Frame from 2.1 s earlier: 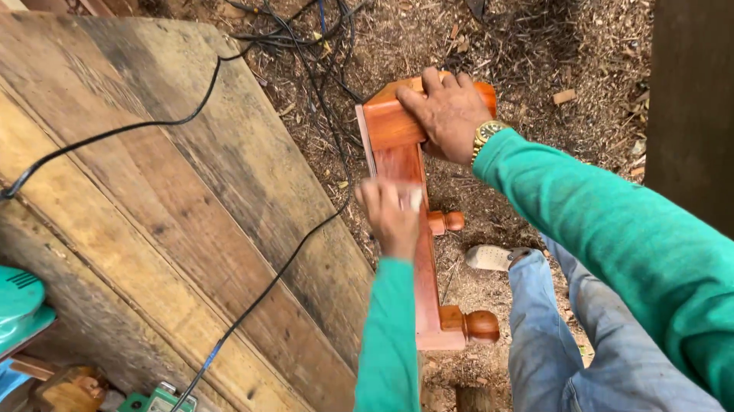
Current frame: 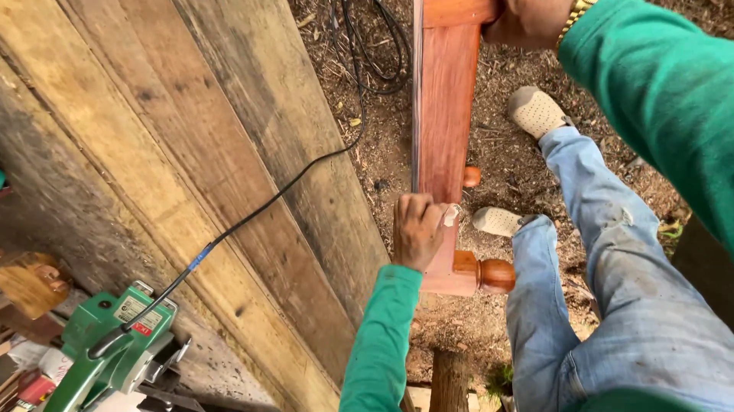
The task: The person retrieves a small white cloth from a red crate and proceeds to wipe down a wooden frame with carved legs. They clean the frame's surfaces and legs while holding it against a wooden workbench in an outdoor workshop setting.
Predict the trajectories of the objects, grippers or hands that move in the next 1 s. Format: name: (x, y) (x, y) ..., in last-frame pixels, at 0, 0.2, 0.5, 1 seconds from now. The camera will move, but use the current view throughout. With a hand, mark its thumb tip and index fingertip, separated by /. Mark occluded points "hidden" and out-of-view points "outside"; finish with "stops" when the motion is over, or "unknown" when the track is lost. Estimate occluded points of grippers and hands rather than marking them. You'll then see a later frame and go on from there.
small white cloth: (451, 214) (441, 275) (452, 140) (448, 168)
reddish wooden frame with carved legs: hidden hidden (450, 168) (452, 134)
left hand: (445, 223)/(440, 222) (432, 266)/(435, 263) (455, 136)/(440, 140) (453, 162)/(438, 159)

